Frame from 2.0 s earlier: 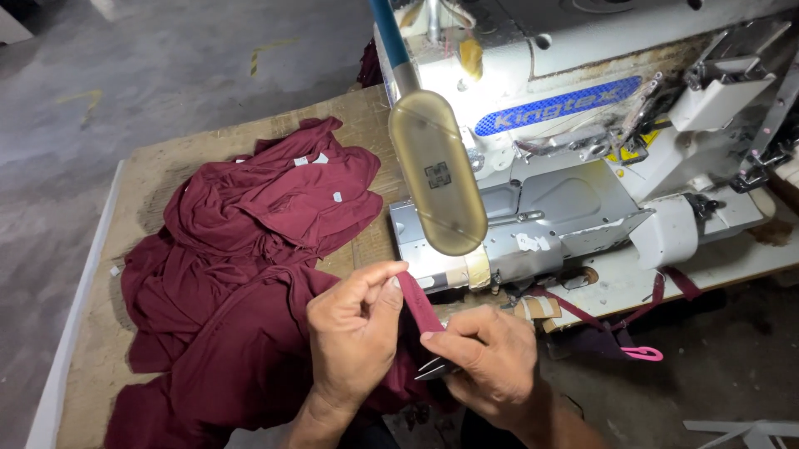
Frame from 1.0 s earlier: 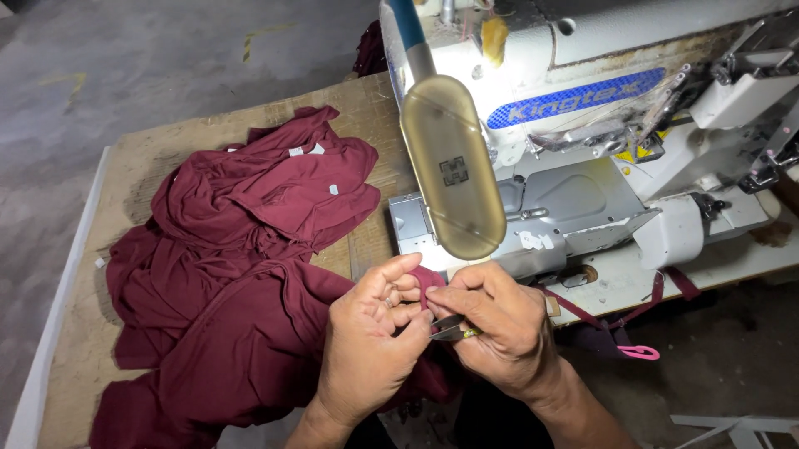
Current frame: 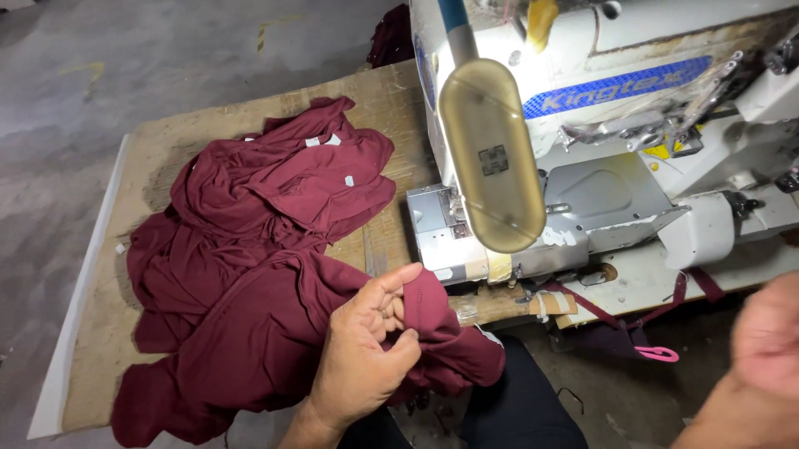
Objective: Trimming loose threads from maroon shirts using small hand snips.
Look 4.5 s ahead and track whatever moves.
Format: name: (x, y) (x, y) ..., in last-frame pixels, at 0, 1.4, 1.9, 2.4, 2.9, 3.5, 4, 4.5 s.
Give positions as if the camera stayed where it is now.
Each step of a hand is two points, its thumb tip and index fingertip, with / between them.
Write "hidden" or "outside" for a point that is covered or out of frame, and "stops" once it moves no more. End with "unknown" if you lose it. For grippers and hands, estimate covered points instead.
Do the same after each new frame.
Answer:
maroon shirt: (281, 337) (284, 346) (312, 343) (269, 347) (274, 357) (285, 351) stops
yellow-handled thread snips: hidden (508, 301) (535, 293) (527, 269) (510, 269) (495, 301) (490, 299) (498, 300)
left hand: (415, 332)/(419, 268) (456, 309)/(453, 320) (158, 342)/(175, 346) (456, 296)/(459, 280) (429, 278)/(440, 299) (434, 274)/(452, 294) (430, 273)/(457, 282) (431, 278)/(454, 293)

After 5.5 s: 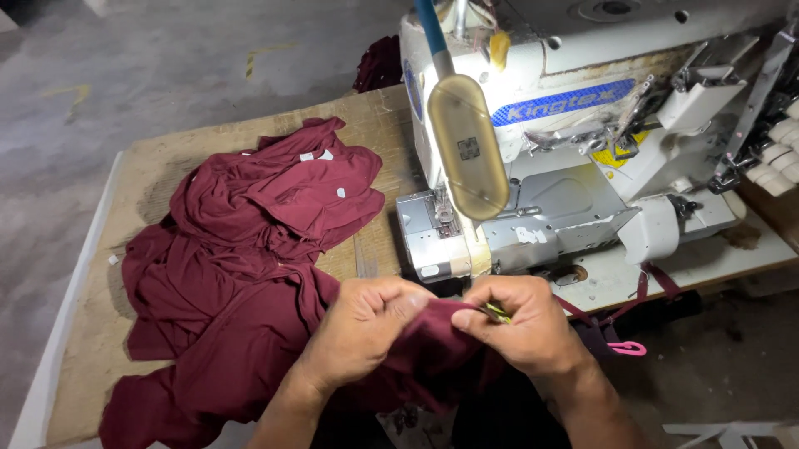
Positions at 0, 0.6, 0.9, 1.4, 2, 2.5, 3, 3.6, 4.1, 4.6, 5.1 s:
maroon shirt: (277, 349) (251, 387) (268, 359) (372, 317) (388, 302) (382, 303) (383, 300) (381, 298) (384, 300) (388, 303) (382, 315)
yellow-handled thread snips: (492, 312) (493, 343) (495, 308) (490, 293) (501, 298) (511, 302) (498, 285) (490, 294) (489, 286) stops
left hand: (418, 291)/(433, 304) (412, 351)/(422, 350) (387, 318)/(393, 324) (419, 210)/(421, 216) (425, 176)/(422, 187) (421, 175)/(406, 190) (423, 168)/(425, 169) (409, 171)/(410, 178) (414, 169)/(417, 169) (417, 186)/(418, 185) (424, 224)/(426, 224)
right hand: (454, 317)/(462, 324) (452, 329)/(470, 360) (469, 299)/(480, 335) (462, 286)/(464, 301) (451, 270)/(470, 245) (480, 286)/(480, 296) (468, 268)/(483, 303) (458, 279)/(459, 287) (460, 272)/(459, 276) (464, 276)/(464, 290) (462, 274)/(462, 283)

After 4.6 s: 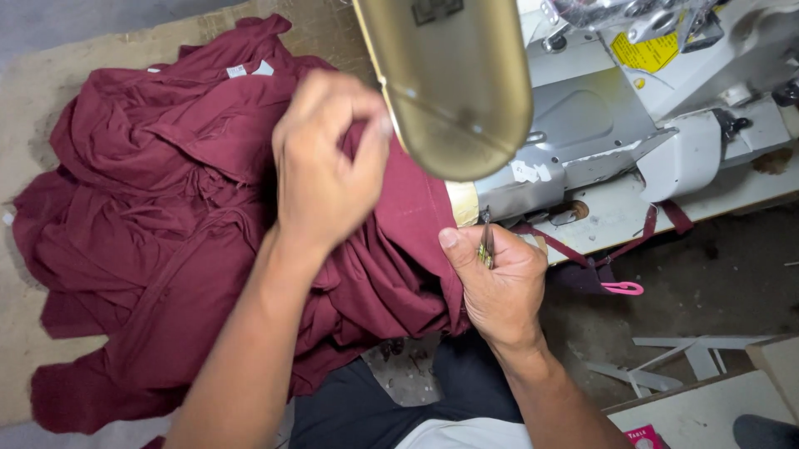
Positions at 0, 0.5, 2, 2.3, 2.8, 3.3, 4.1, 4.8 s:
maroon shirt: (356, 274) (349, 290) (358, 279) (361, 275) (342, 274) (316, 287) (208, 352) (269, 315)
yellow-handled thread snips: (486, 247) (484, 244) (489, 246) (491, 260) (472, 274) (488, 277) (470, 289) (535, 225)
left hand: (380, 117)/(382, 116) (394, 170)/(397, 171) (385, 146)/(388, 146) (385, 142)/(382, 134) (392, 111)/(390, 95) (326, 121)/(326, 146) (417, 282)/(414, 283) (362, 289)/(352, 274)
right hand: (448, 232)/(449, 247) (446, 229)/(447, 239) (450, 226)/(453, 227) (453, 243)/(453, 245) (425, 269)/(446, 243) (456, 268)/(453, 258) (417, 305)/(417, 262) (498, 217)/(501, 218)

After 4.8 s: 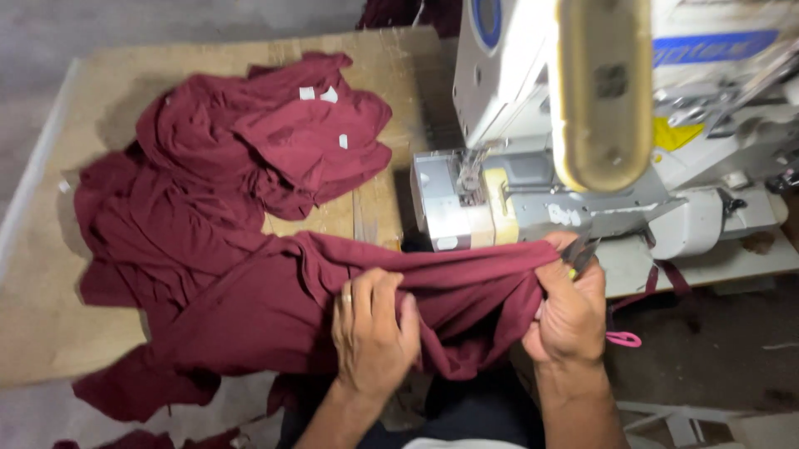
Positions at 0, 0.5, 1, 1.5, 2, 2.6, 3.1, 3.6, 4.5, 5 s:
maroon shirt: (318, 306) (378, 295) (399, 301) (410, 304) (421, 309) (424, 301) (450, 305) (440, 311) (461, 315) (455, 315)
yellow-handled thread snips: (576, 262) (608, 218) (620, 208) (648, 221) (663, 241) (632, 254) (618, 242) (642, 252) (581, 251) (579, 264)
left hand: (405, 296)/(399, 280) (304, 294)/(314, 289) (217, 299)/(225, 295) (228, 304)/(235, 280) (252, 279)/(264, 268) (272, 260)/(274, 243) (347, 284)/(368, 245) (275, 322)/(298, 316) (452, 316)/(427, 299) (448, 325)/(422, 302)
right hand: (542, 250)/(544, 251) (575, 191)/(588, 203) (585, 179)/(599, 195) (612, 198)/(624, 197) (624, 216)/(640, 222) (599, 231)/(608, 235) (579, 223)/(590, 222) (601, 233)/(614, 234) (541, 234)/(541, 236) (532, 250)/(532, 249)

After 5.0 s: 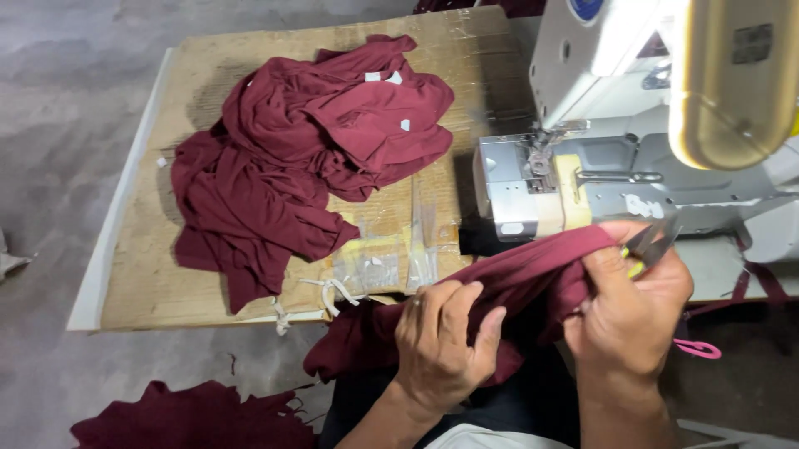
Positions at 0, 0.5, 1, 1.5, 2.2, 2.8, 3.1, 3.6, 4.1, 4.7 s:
maroon shirt: (506, 299) (477, 310) (466, 326) (464, 338) (468, 330) (464, 337) (456, 348) (449, 344) stops
yellow-handled thread snips: (643, 254) (635, 268) (624, 239) (623, 255) (606, 259) (584, 262) (545, 281) (511, 318) (512, 314) (515, 322)
left hand: (499, 309)/(473, 285) (397, 305)/(407, 273) (382, 306)/(398, 293) (394, 314)/(421, 312) (398, 311)/(424, 306) (448, 318)/(474, 322) (434, 309)/(462, 302) (436, 297)/(468, 294) (437, 299)/(469, 288) (443, 296)/(478, 295)
right hand: (591, 238)/(591, 237) (581, 248)/(589, 238) (584, 231)/(586, 220) (578, 241)/(586, 257) (568, 230)/(572, 239) (540, 235)/(547, 242) (512, 260)/(521, 263) (486, 313)/(500, 277) (484, 307)/(498, 279) (485, 314)/(498, 296)

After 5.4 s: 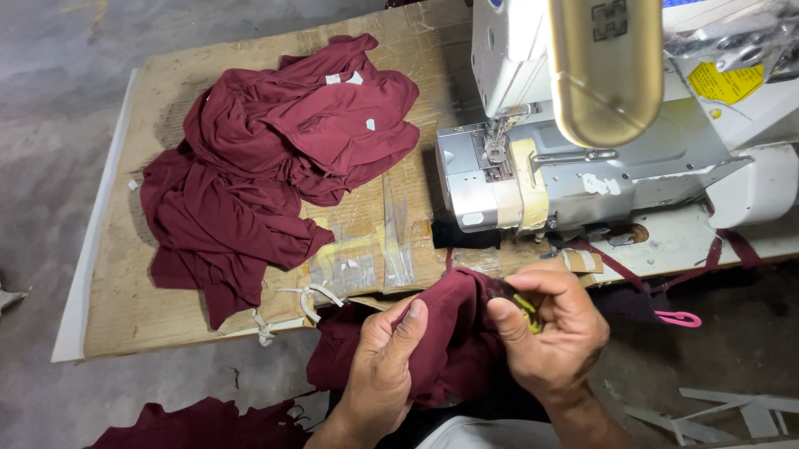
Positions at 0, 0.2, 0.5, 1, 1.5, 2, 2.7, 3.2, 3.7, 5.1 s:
maroon shirt: (437, 339) (432, 364) (453, 357) (455, 331) (449, 260) (429, 265) (447, 238) (451, 239) (475, 239) (435, 234)
yellow-handled thread snips: (521, 308) (503, 334) (578, 303) (575, 289) (570, 278) hidden hidden (549, 243) (552, 244) (546, 275)
left hand: (426, 302)/(466, 300) (432, 330)/(456, 337) (385, 334)/(391, 344) (395, 270)/(403, 292) (465, 145)/(461, 147) (448, 133)/(439, 134) (457, 97)/(457, 103) (486, 85)/(472, 87) (475, 177)/(475, 168) (465, 128)/(456, 118)
right hand: (485, 315)/(497, 281) (463, 349)/(472, 331) (541, 302)/(549, 329) (543, 280)/(560, 320) (536, 263)/(528, 267) (515, 279)/(530, 273) (507, 228)/(514, 226) (517, 221)/(524, 252) (519, 226)/(517, 231) (518, 265)/(522, 261)

